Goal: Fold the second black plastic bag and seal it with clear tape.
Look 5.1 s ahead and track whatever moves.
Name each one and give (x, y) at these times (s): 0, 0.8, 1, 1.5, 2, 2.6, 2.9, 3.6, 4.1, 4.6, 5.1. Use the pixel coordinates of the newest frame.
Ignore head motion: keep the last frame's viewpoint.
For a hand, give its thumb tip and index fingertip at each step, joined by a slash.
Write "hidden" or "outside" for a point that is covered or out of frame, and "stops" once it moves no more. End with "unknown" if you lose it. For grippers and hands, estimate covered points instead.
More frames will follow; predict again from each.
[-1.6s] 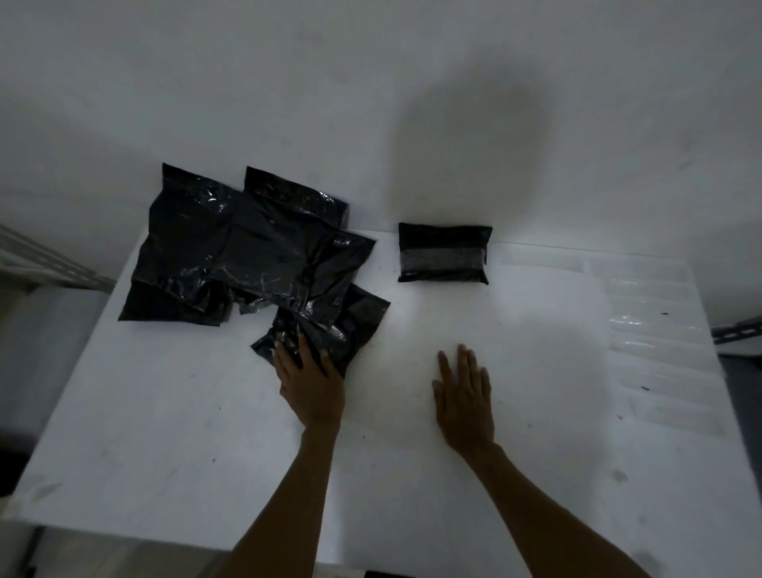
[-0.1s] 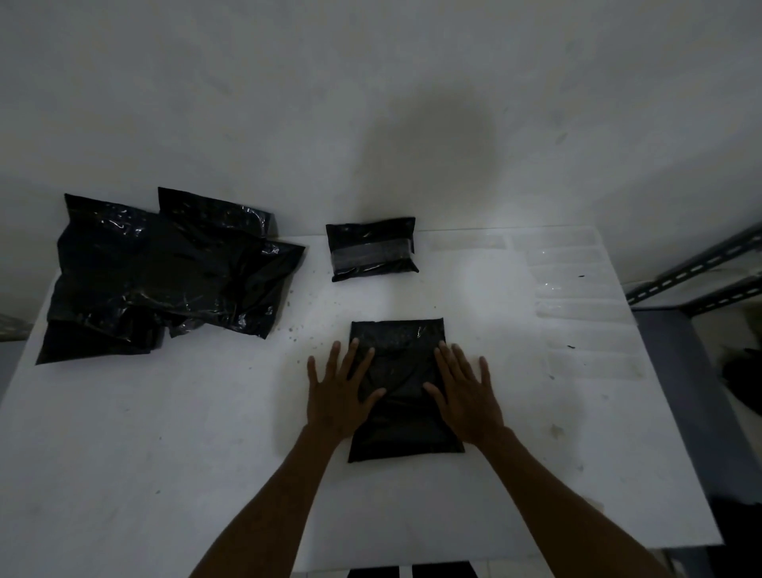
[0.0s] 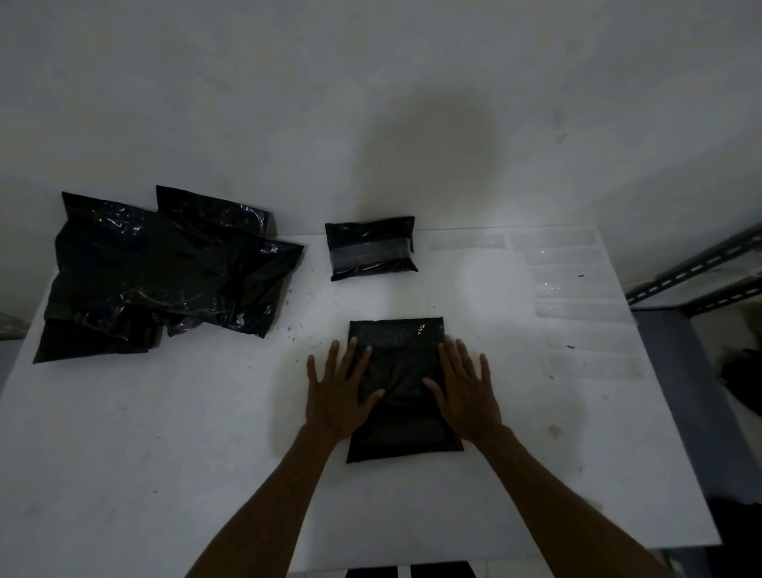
left hand: (380, 390)/(362, 350) (356, 328)/(342, 319) (344, 328)/(348, 323) (348, 317)/(350, 327) (356, 324)/(350, 323) (365, 326)/(347, 307) (384, 383)/(366, 339) (377, 401)/(351, 387) (381, 413)/(359, 404) (370, 401)/(368, 388) (371, 396)/(372, 383)
right hand: (433, 375)/(448, 343) (442, 318)/(444, 319) (446, 317)/(444, 319) (444, 313)/(442, 319) (437, 317)/(443, 317) (440, 316)/(453, 308) (424, 375)/(428, 342) (429, 396)/(447, 396) (436, 404)/(445, 394) (452, 398)/(452, 383) (464, 398)/(462, 380)

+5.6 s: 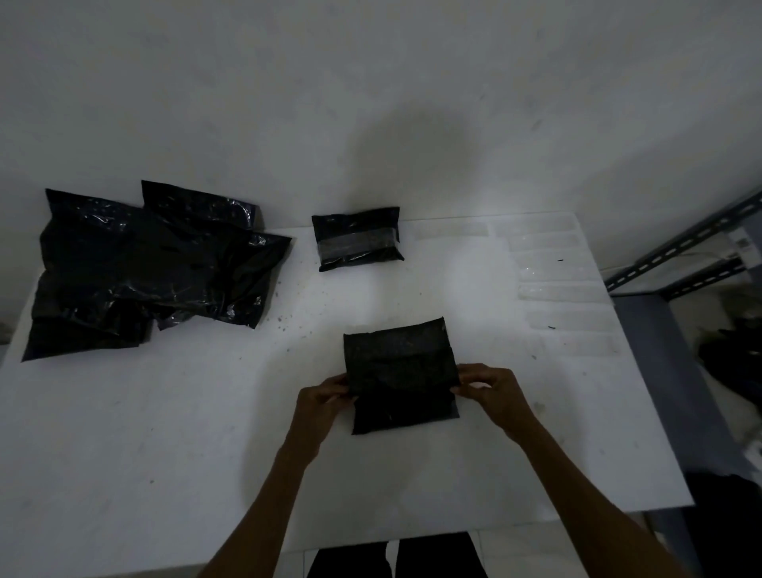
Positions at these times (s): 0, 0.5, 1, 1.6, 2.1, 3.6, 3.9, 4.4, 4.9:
black plastic bag: (401, 375) (402, 388) (407, 397) (408, 419) (408, 447) (404, 406) (406, 411) (409, 409) (410, 405)
left hand: (352, 400)/(357, 391) (359, 425)/(353, 422) (363, 408)/(359, 413) (350, 431)/(356, 428) (360, 412)/(349, 390) (354, 362)/(340, 358) (361, 367)/(339, 362) (370, 392)/(353, 380) (367, 405)/(346, 380)
right hand: (457, 393)/(455, 384) (460, 415)/(461, 398) (452, 402)/(456, 387) (469, 442)/(466, 439) (467, 403)/(473, 401) (434, 417)/(427, 382) (431, 403)/(443, 371) (460, 361)/(474, 354) (445, 412)/(466, 371)

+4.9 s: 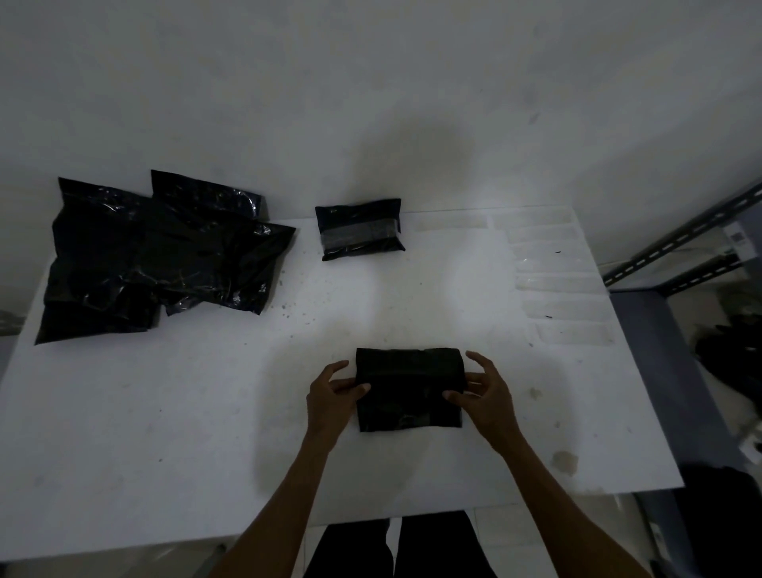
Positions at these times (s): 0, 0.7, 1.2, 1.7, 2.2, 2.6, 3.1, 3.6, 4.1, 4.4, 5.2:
black plastic bag: (410, 389) (413, 360) (413, 351) (417, 351) (418, 347) (420, 318) (423, 314) (423, 292) (424, 290) (425, 290) (422, 296)
clear tape strip: (451, 222) (451, 222) (451, 222) (451, 222) (451, 222) (451, 222) (451, 222) (451, 222) (453, 219) (454, 218) (430, 269)
left hand: (368, 389)/(348, 365) (367, 349)/(356, 335) (373, 347)/(371, 318) (384, 379)/(400, 351) (385, 374)/(399, 344) (389, 349)/(402, 319) (394, 348)/(411, 313) (401, 320)/(409, 289) (408, 312)/(410, 286) (411, 308)/(409, 284) (380, 272)/(396, 279)
right hand: (444, 396)/(464, 357) (451, 349)/(452, 345) (431, 366)/(425, 338) (446, 363)/(442, 334) (460, 373)/(446, 340) (465, 344)/(450, 310) (471, 329)/(471, 288) (491, 230)/(497, 222) (493, 225)/(493, 229) (492, 215)/(496, 212) (473, 254)/(486, 246)

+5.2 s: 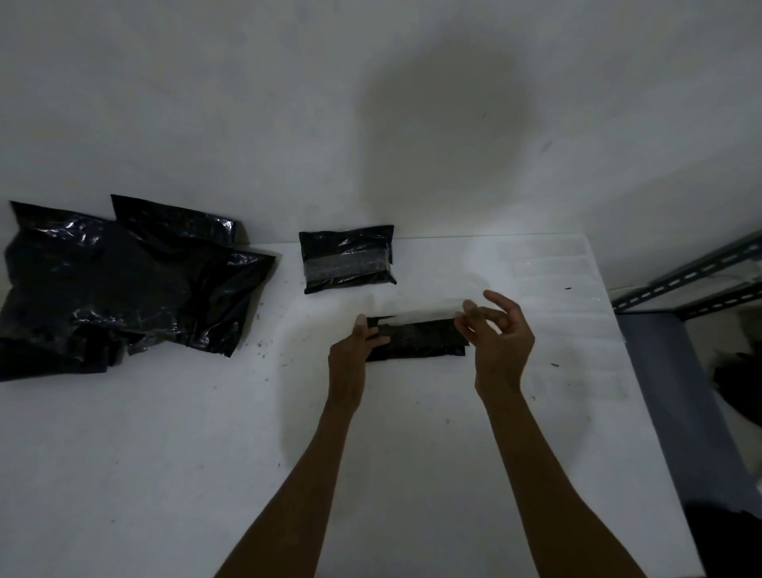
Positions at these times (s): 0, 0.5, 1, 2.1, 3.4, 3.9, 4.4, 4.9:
clear tape strip: (419, 316) (410, 328) (407, 327) (410, 328) (413, 337) stops
left hand: (362, 319)/(381, 325) (369, 334)/(375, 332) (364, 339)/(362, 325) (369, 342)/(363, 333) (370, 338)/(355, 321) (379, 346)/(386, 330) (386, 344)/(386, 328) (373, 344)/(375, 327)
right hand: (468, 306)/(484, 295) (450, 323)/(467, 305) (449, 324)/(471, 306) (462, 314)/(464, 319) (461, 334)/(478, 325) (428, 344)/(426, 332) (421, 345)/(425, 326) (444, 348)/(446, 320)

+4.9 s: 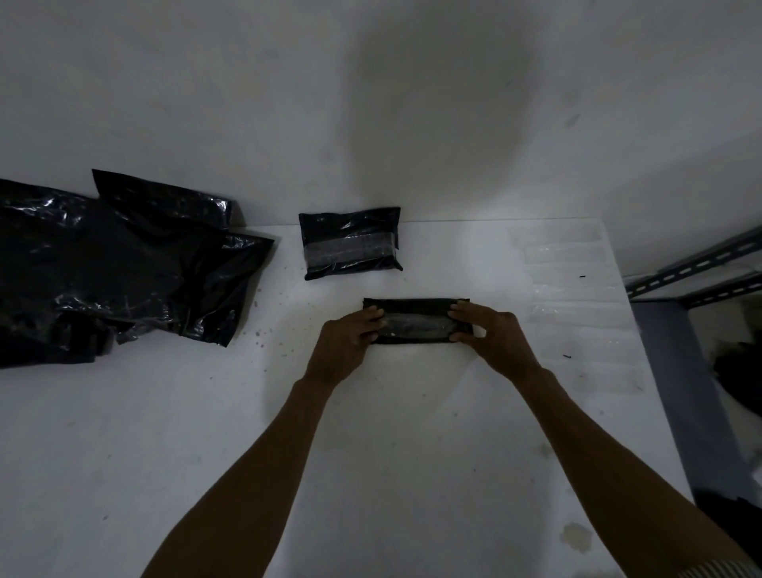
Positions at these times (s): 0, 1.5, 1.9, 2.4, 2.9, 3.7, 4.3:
left hand: (378, 334)/(380, 316) (386, 330)/(393, 315) (394, 330)/(399, 313) (387, 333)/(394, 312) (388, 331)/(396, 316) (394, 352)/(389, 314) (398, 353)/(393, 314)
right hand: (453, 339)/(455, 309) (437, 337)/(439, 313) (425, 335)/(426, 309) (429, 336)/(432, 308) (433, 334)/(436, 309) (425, 355)/(431, 319) (426, 352)/(431, 316)

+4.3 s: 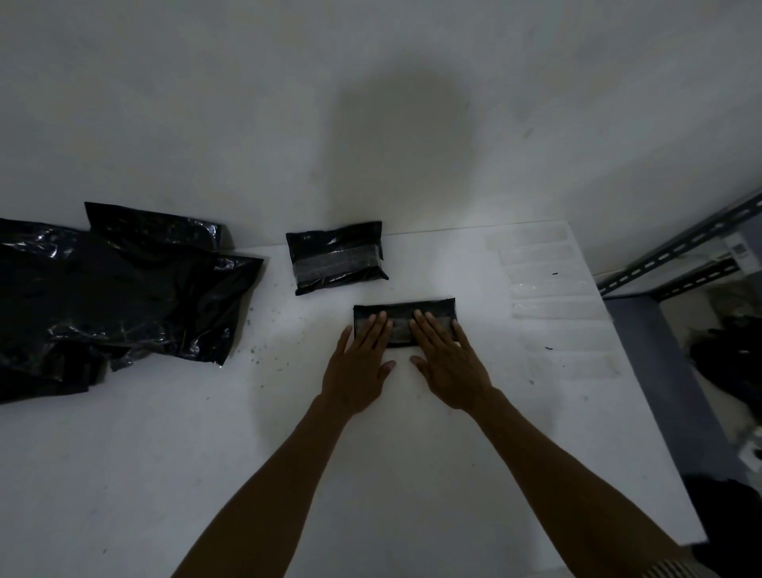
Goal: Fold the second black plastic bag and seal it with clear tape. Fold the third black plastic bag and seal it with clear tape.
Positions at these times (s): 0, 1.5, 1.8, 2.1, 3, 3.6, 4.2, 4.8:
black plastic bag: (405, 322) (330, 250) stops
clear tape strip: (402, 329) (311, 256) (330, 252) stops
black plastic bag: (121, 284) (121, 284) (121, 284) (121, 284) (327, 360) (382, 381) stops
left hand: (391, 358)/(383, 321) (297, 336)/(274, 311) (293, 339)/(279, 312) (192, 307)/(135, 290) (380, 404)/(341, 377) (372, 391)/(348, 356) (340, 323)/(322, 306) (333, 319)/(335, 311)
right hand: (417, 354)/(419, 320) (337, 273)/(325, 237) (334, 304)/(336, 269) (332, 349)/(341, 317) (358, 360)/(364, 345) (402, 398)/(408, 362) (431, 326)/(451, 316) (422, 321)/(429, 315)

